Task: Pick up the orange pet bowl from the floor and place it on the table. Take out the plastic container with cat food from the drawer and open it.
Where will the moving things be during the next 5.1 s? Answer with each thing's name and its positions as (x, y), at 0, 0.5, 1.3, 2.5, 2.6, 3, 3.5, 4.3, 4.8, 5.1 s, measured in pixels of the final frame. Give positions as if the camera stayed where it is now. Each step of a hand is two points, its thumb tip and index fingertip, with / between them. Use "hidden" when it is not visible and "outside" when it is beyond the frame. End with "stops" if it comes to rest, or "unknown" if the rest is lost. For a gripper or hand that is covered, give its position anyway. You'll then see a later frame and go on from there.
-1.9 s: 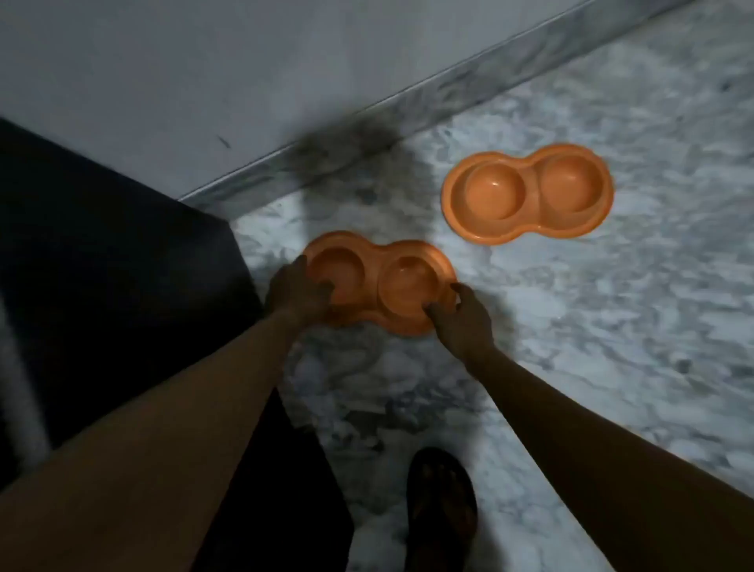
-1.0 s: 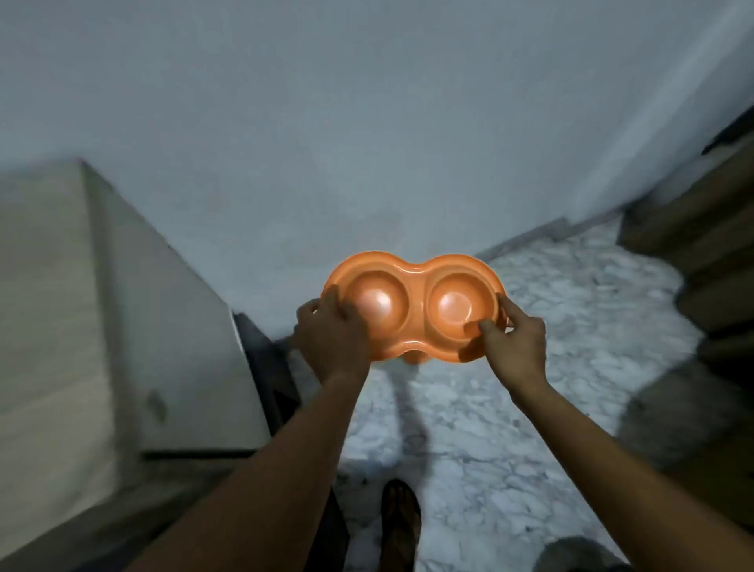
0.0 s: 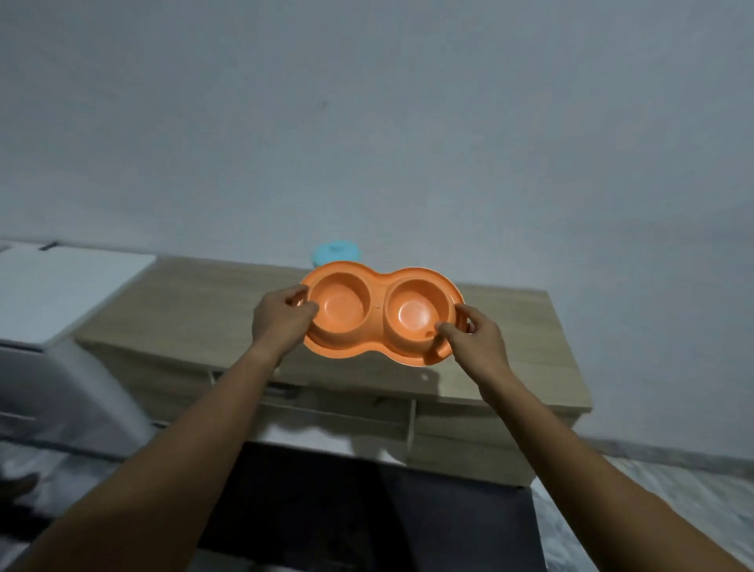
orange double pet bowl: (379, 314) (271, 320) stops
clear plastic cat food container: hidden hidden hidden (256, 394) (253, 397) (214, 416) (147, 331) (169, 277) (169, 273) (177, 275)
clear container lid with blue seal: hidden hidden hidden (263, 391) (260, 396) (226, 411) (164, 324) (181, 275) (181, 272) (189, 275)
left hand: (317, 304)/(311, 286) (214, 309)/(215, 300) (212, 316)/(212, 310) (247, 393)/(248, 395) (244, 397)/(241, 403) (209, 407)/(197, 416) (148, 316)/(153, 320) (174, 279)/(178, 277) (192, 262)/(187, 270) (204, 268)/(206, 279)
right hand: (438, 324)/(457, 304) (298, 316)/(319, 308) (288, 324)/(308, 325) (289, 397)/(280, 399) (287, 401)/(280, 402) (253, 433)/(259, 419) (202, 326)/(197, 335) (213, 285)/(209, 281) (183, 284)/(189, 298) (185, 284)/(188, 295)

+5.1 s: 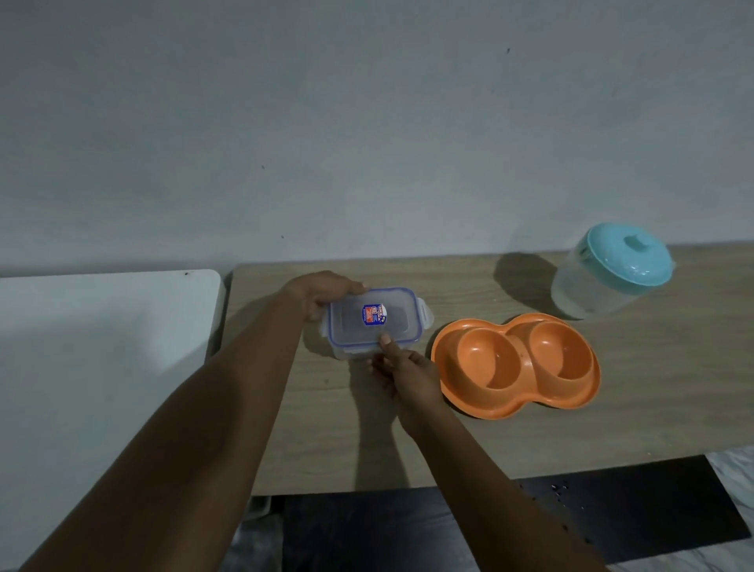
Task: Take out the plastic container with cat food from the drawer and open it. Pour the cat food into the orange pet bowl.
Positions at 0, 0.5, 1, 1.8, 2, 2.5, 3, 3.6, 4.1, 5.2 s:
clear plastic cat food container: (375, 329) (377, 328) (377, 328) (377, 328) (374, 328) (506, 332) (592, 332) (586, 329) stops
clear container lid with blue seal: (375, 317) (376, 317) (375, 363) (372, 414) (382, 413) stops
left hand: (370, 290)/(366, 305) (373, 287)/(356, 293) (360, 364)/(359, 349) (344, 342)/(320, 321) (344, 346)/(339, 340) (462, 344)/(465, 347) (530, 406)/(475, 339) (525, 401)/(462, 341) (520, 400)/(465, 347) (517, 397)/(466, 345)
right hand: (381, 338)/(380, 351) (380, 336)/(382, 344) (429, 366)/(411, 366) (408, 414)/(416, 386) (414, 391)/(421, 369) (551, 330)/(536, 319) (630, 339)/(649, 297) (604, 333)/(622, 282) (592, 336)/(611, 280) (595, 331)/(614, 277)

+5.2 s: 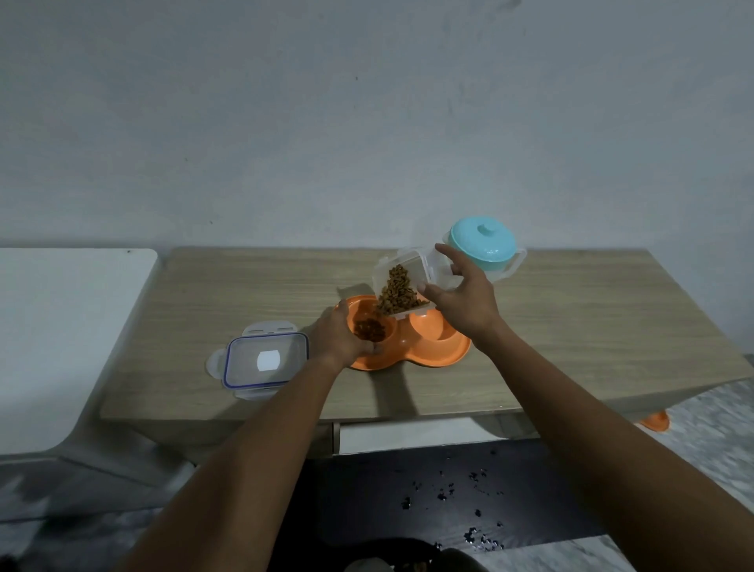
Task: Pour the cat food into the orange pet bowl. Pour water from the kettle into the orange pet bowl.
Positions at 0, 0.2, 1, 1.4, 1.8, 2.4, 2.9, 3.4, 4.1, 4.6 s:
clear plastic cat food container: (409, 283) (410, 282) (368, 262) (359, 263) stops
clear pitcher with blue lid: (482, 248) (482, 248) (482, 248) (482, 248) (482, 248) (482, 248) (479, 255) (518, 274) (537, 292) (538, 292)
left hand: (383, 349)/(351, 311) (384, 349)/(349, 307) (385, 348)/(352, 303) (385, 348)/(350, 302) (386, 351)/(351, 308) (431, 357)/(387, 295) (436, 359)/(392, 298) stops
right hand: (419, 283)/(439, 243) (420, 283)/(441, 245) (390, 255)/(397, 253) (384, 259)/(384, 263) (412, 267)/(419, 254) (522, 235)/(521, 231) (503, 235)/(497, 255) (532, 249)/(548, 270) (521, 277)/(565, 285) (520, 278)/(560, 282)

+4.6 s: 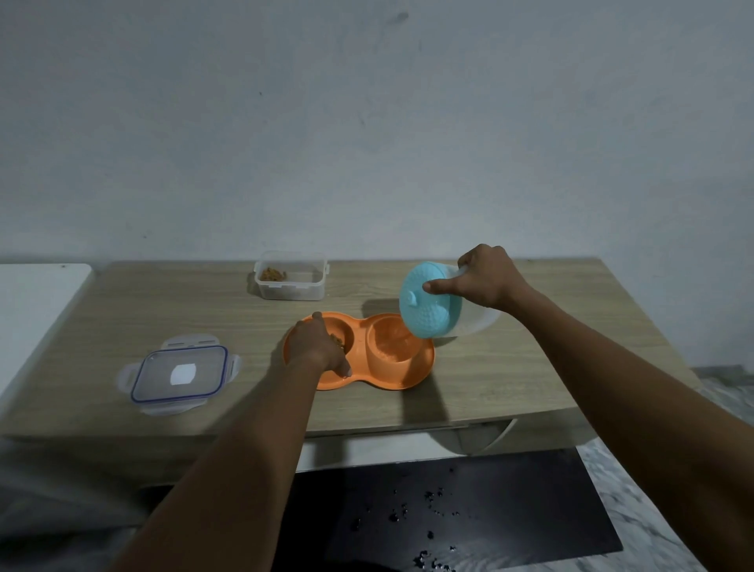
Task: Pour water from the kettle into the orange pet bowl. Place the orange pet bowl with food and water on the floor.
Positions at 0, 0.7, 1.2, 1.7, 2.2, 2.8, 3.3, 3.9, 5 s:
orange double pet bowl: (359, 350) (359, 350) (359, 350) (359, 350) (359, 350) (359, 350) (359, 350) (371, 353) outside
clear pitcher with blue lid: (447, 301) (450, 297) (453, 298) (455, 304) (425, 273) (394, 263) (398, 266) (398, 266) hidden
left hand: (350, 374)/(314, 312) (351, 375)/(313, 312) (350, 376)/(315, 312) (352, 375)/(314, 310) (354, 374)/(316, 312) (352, 373)/(313, 311) (353, 341)/(311, 322) (310, 339)/(311, 337) outside
right hand: (425, 286)/(465, 290) (427, 284)/(474, 287) (431, 284)/(476, 288) (450, 283)/(493, 288) (437, 249)/(467, 275) (414, 240)/(422, 263) (438, 303)/(439, 316) (435, 349)/(436, 355) outside

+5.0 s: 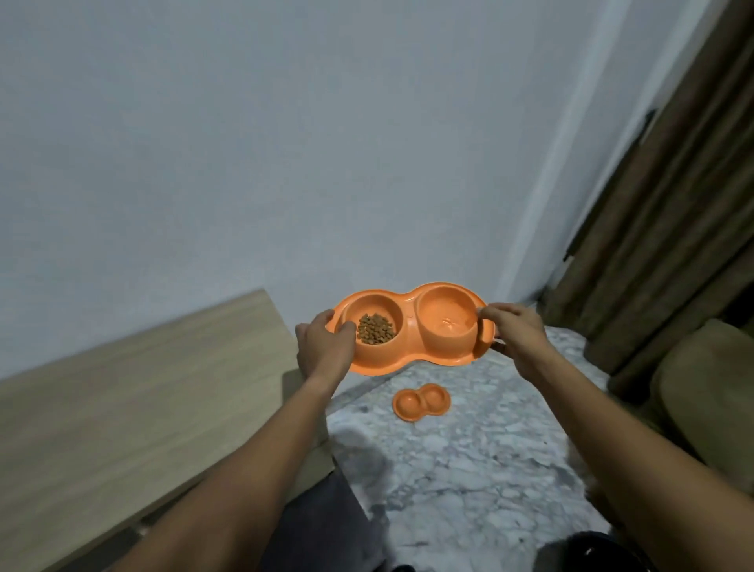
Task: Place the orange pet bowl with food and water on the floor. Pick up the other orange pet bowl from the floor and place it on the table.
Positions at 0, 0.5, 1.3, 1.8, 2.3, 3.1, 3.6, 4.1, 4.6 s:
orange double pet bowl: (410, 329) (451, 303) (391, 369) (370, 423) stops
orange double pet bowl: (422, 402) (422, 402) (422, 402) (422, 402) (422, 402) (426, 394) (433, 350) (421, 294) (245, 370)
left hand: (347, 321)/(335, 310) (408, 295)/(390, 289) (366, 374)/(356, 374) (352, 434)/(342, 431) (368, 422)/(358, 422) (408, 403)/(399, 400) (413, 360)/(401, 359) (384, 306)/(364, 300) (169, 409)/(140, 394)
right hand: (477, 313)/(478, 311) (501, 301)/(502, 299) (422, 362)/(421, 359) (388, 410)/(391, 409) (390, 408)/(394, 404) (445, 393)/(450, 391) (457, 346)/(461, 346) (458, 290)/(456, 289) (305, 332)/(313, 322)

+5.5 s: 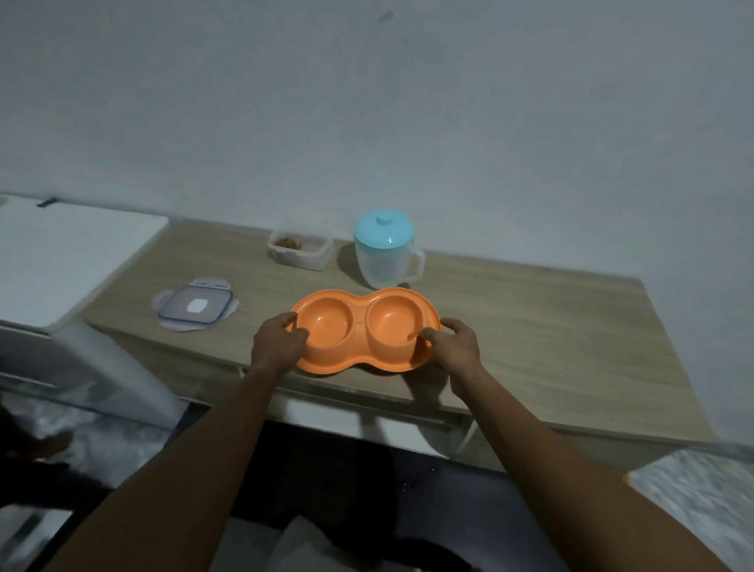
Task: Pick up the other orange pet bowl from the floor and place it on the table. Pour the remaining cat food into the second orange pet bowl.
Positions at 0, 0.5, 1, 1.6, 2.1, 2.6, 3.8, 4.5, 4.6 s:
orange double pet bowl: (362, 330) (344, 320) (335, 317) (342, 326) stops
clear plastic cat food container: (300, 248) (300, 248) (300, 248) (303, 248) (306, 246) (336, 285) (315, 269) stops
left hand: (306, 332)/(295, 315) (292, 304)/(291, 295) (287, 297)/(281, 310) (289, 302)/(286, 307) (287, 302)/(278, 309) (287, 301)/(275, 313) (288, 301)/(286, 306) stops
right hand: (419, 329)/(436, 320) (387, 326)/(414, 323) (326, 281)/(344, 275) (321, 242)/(326, 263) (335, 258)/(327, 265) (364, 299)/(357, 289) (323, 285)/(353, 246) (325, 285)/(358, 242) (328, 287)/(359, 243)

